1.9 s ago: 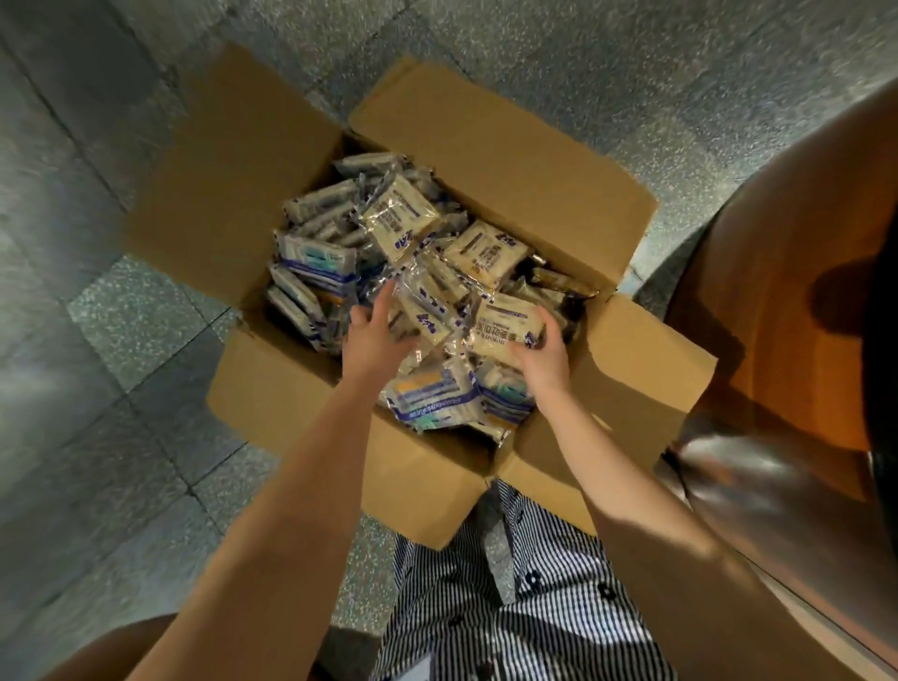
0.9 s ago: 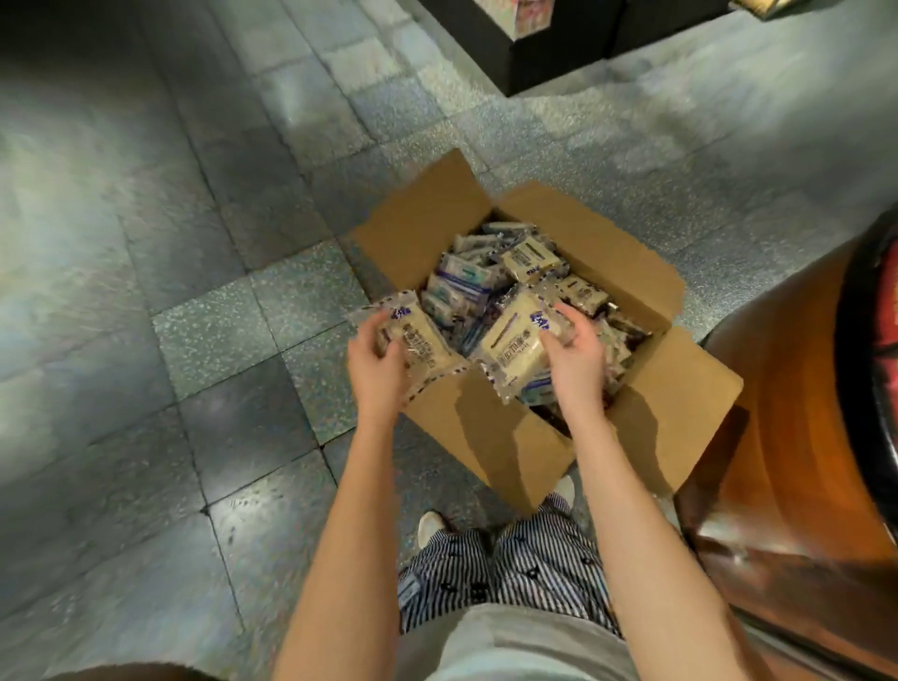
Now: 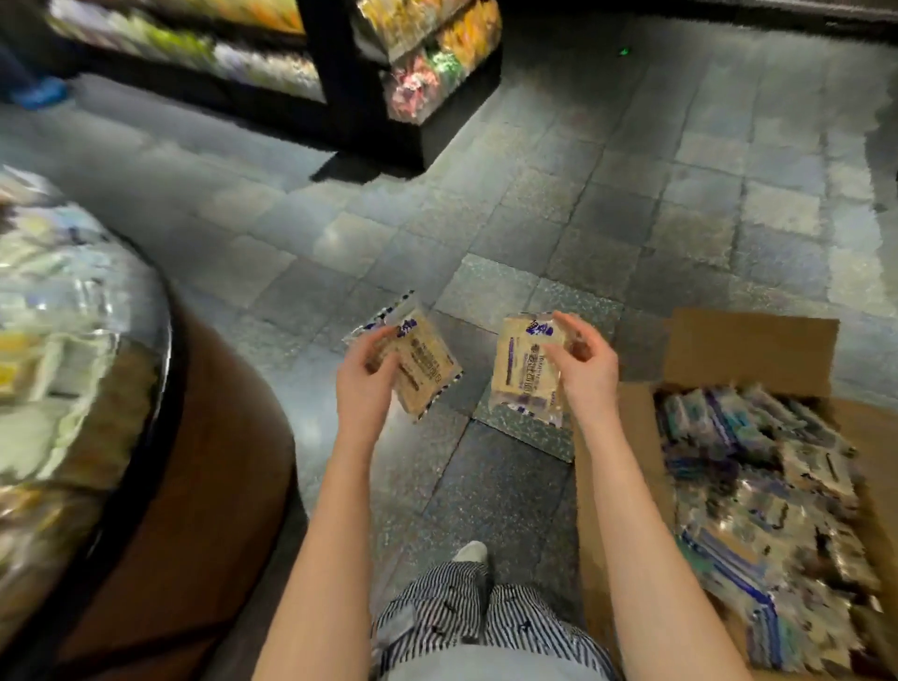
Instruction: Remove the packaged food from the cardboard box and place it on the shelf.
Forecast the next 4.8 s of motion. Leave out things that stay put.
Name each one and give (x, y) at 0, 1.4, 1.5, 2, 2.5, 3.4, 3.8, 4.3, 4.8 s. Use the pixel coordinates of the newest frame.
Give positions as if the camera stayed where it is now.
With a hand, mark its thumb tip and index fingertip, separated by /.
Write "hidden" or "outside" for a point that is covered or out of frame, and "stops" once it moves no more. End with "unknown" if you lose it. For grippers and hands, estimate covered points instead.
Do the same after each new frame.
clear-wrapped toast packet: (413, 357) hidden hidden hidden hidden outside outside outside outside
clear-wrapped toast packet: (529, 366) outside outside hidden hidden outside outside outside outside
right hand: (545, 344)/(551, 315) outside outside outside outside outside outside outside outside

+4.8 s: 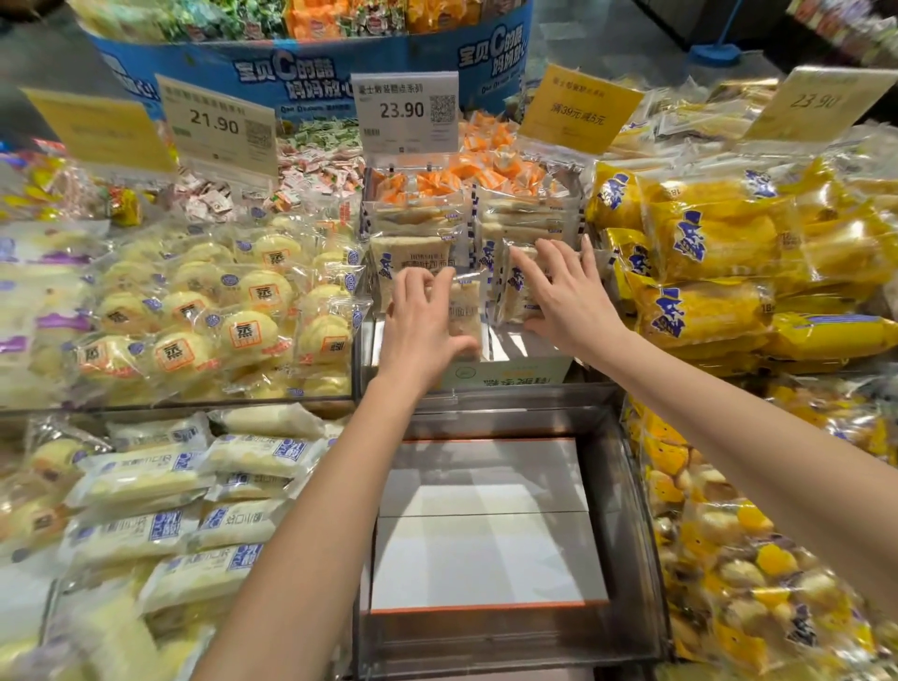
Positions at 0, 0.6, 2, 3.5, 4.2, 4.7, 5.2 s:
clear-wrapped toast packet: (448, 312) (429, 279) stops
clear-wrapped toast packet: (528, 288) (511, 277) (519, 266) stops
left hand: (477, 338)/(446, 269) (454, 310)/(455, 232) outside unknown
right hand: (529, 319)/(517, 243) (509, 304)/(487, 242) outside/(820, 663) unknown

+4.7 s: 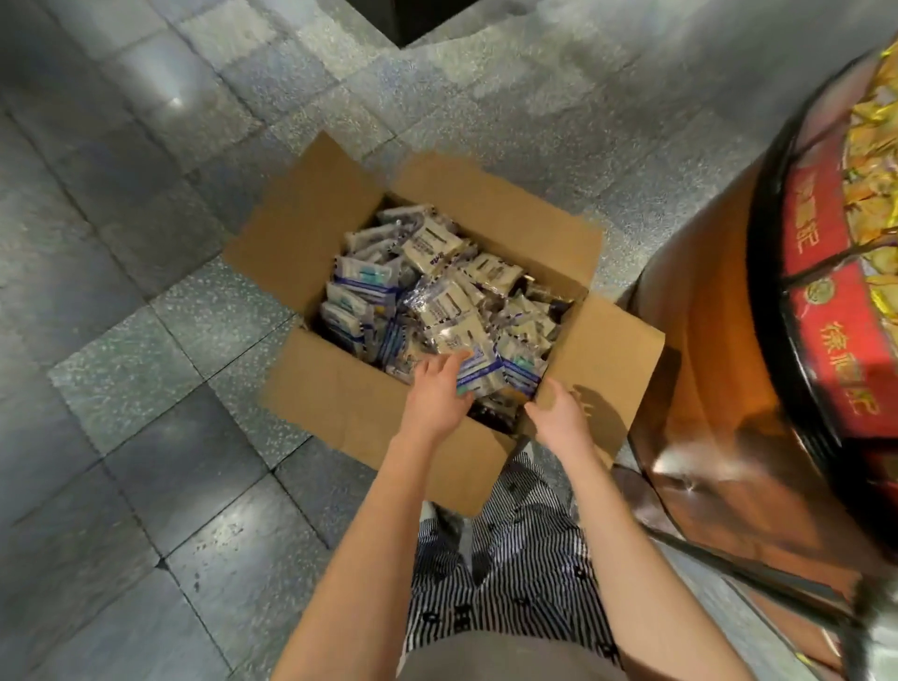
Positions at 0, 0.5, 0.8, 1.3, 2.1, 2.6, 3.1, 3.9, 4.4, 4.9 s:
clear-wrapped toast packet: (473, 374) (473, 371) (472, 370) (469, 367) (404, 359) (248, 463) outside hidden hidden hidden
clear-wrapped toast packet: (518, 368) (516, 356) (512, 357) (507, 393) (478, 340) (303, 394) outside hidden hidden hidden
left hand: (470, 390)/(464, 348) (478, 392)/(468, 348) (495, 393)/(486, 342) (486, 384)/(475, 345) (370, 351)/(339, 315) (182, 493)/(182, 453) outside unknown
right hand: (530, 402)/(549, 375) (518, 372)/(526, 335) (515, 369)/(520, 334) (507, 384)/(509, 367) (485, 345)/(495, 325) (325, 389)/(322, 339) outside unknown

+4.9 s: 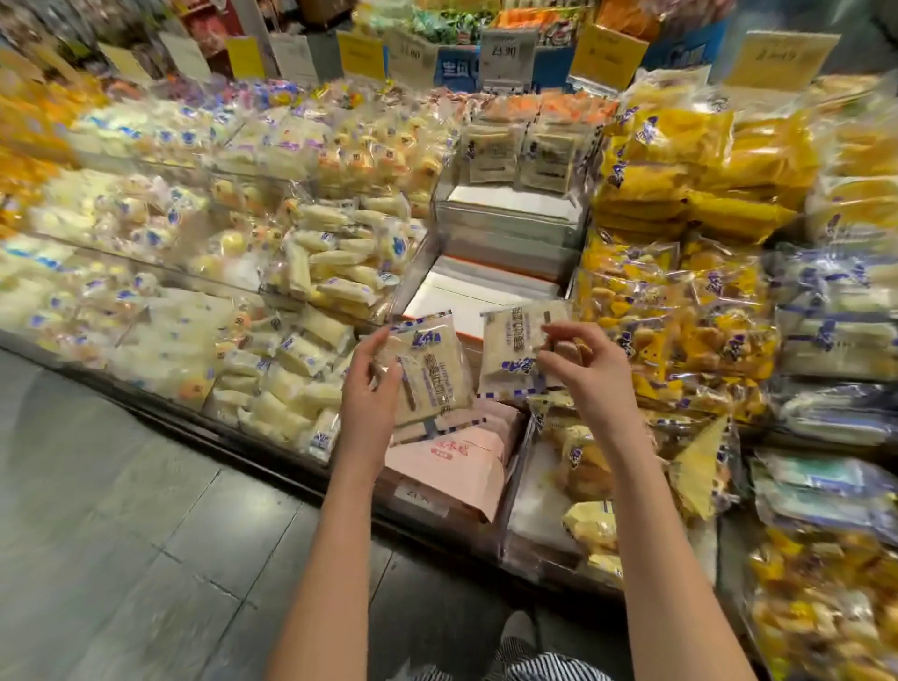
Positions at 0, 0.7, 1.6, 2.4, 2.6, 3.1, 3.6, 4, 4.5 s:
clear-wrapped toast packet: (425, 374) (445, 253) (496, 158) (485, 155) (487, 164) (486, 168) (486, 165) (488, 155) (483, 142)
clear-wrapped toast packet: (525, 348) (529, 263) (557, 166) (541, 151) (538, 155) (548, 172) (547, 166) (549, 162) (545, 151)
left hand: (396, 364)/(394, 329) (429, 240)/(420, 224) (486, 163)/(470, 164) (474, 171)/(470, 125) (466, 190)/(477, 140) (481, 188)/(501, 143) (498, 191)/(514, 144) (491, 182)/(512, 125) (492, 170)/(505, 120)
right hand: (535, 354)/(541, 328) (548, 265)/(565, 230) (574, 147)/(574, 115) (577, 149)/(567, 119) (562, 143)/(542, 122) (536, 201)/(536, 155) (540, 190)/(529, 132) (546, 181)/(536, 132) (530, 184)/(535, 138)

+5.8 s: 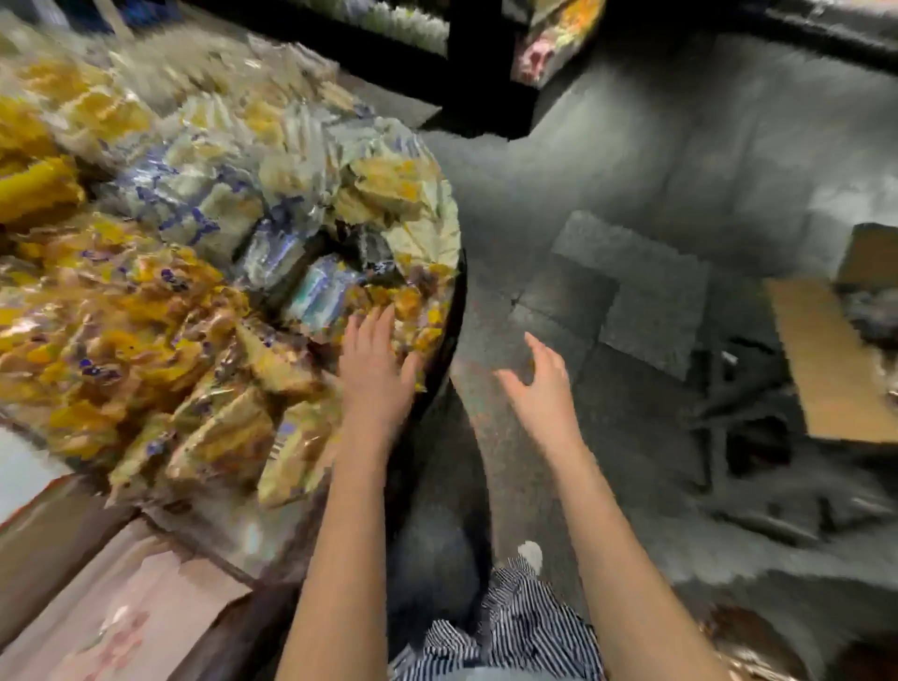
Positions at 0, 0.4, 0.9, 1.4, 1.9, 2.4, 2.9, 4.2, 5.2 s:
clear-wrapped toast packet: hidden hidden outside outside outside outside outside (834, 220) (645, 321)
clear-wrapped toast packet: hidden hidden outside outside outside outside outside outside (689, 275)
left hand: (414, 347)/(384, 311) (712, 296)/(709, 250) (864, 295)/(870, 264) outside outside outside outside (837, 216)/(831, 198) (651, 323)/(622, 303)
right hand: (503, 371)/(528, 337) (782, 321)/(813, 306) outside outside outside outside outside outside (724, 258)/(711, 224)

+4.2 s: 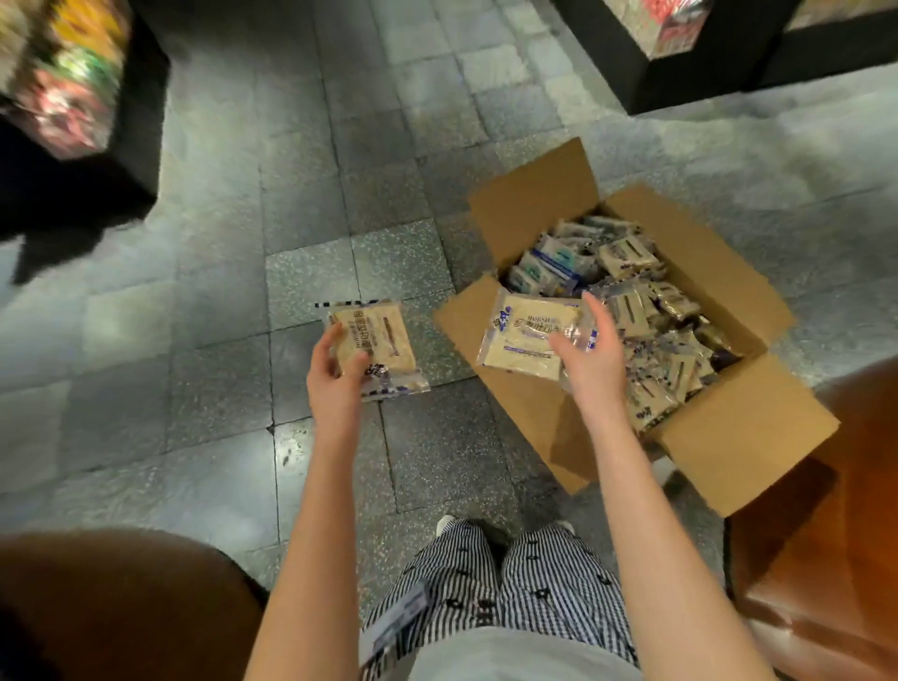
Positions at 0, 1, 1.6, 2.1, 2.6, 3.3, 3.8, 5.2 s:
clear-wrapped toast packet: (373, 347) outside hidden hidden hidden hidden hidden hidden
clear-wrapped toast packet: (533, 334) outside outside hidden hidden hidden hidden hidden
left hand: (365, 357)/(345, 327) outside unknown
right hand: (555, 330)/(585, 288) outside outside unknown

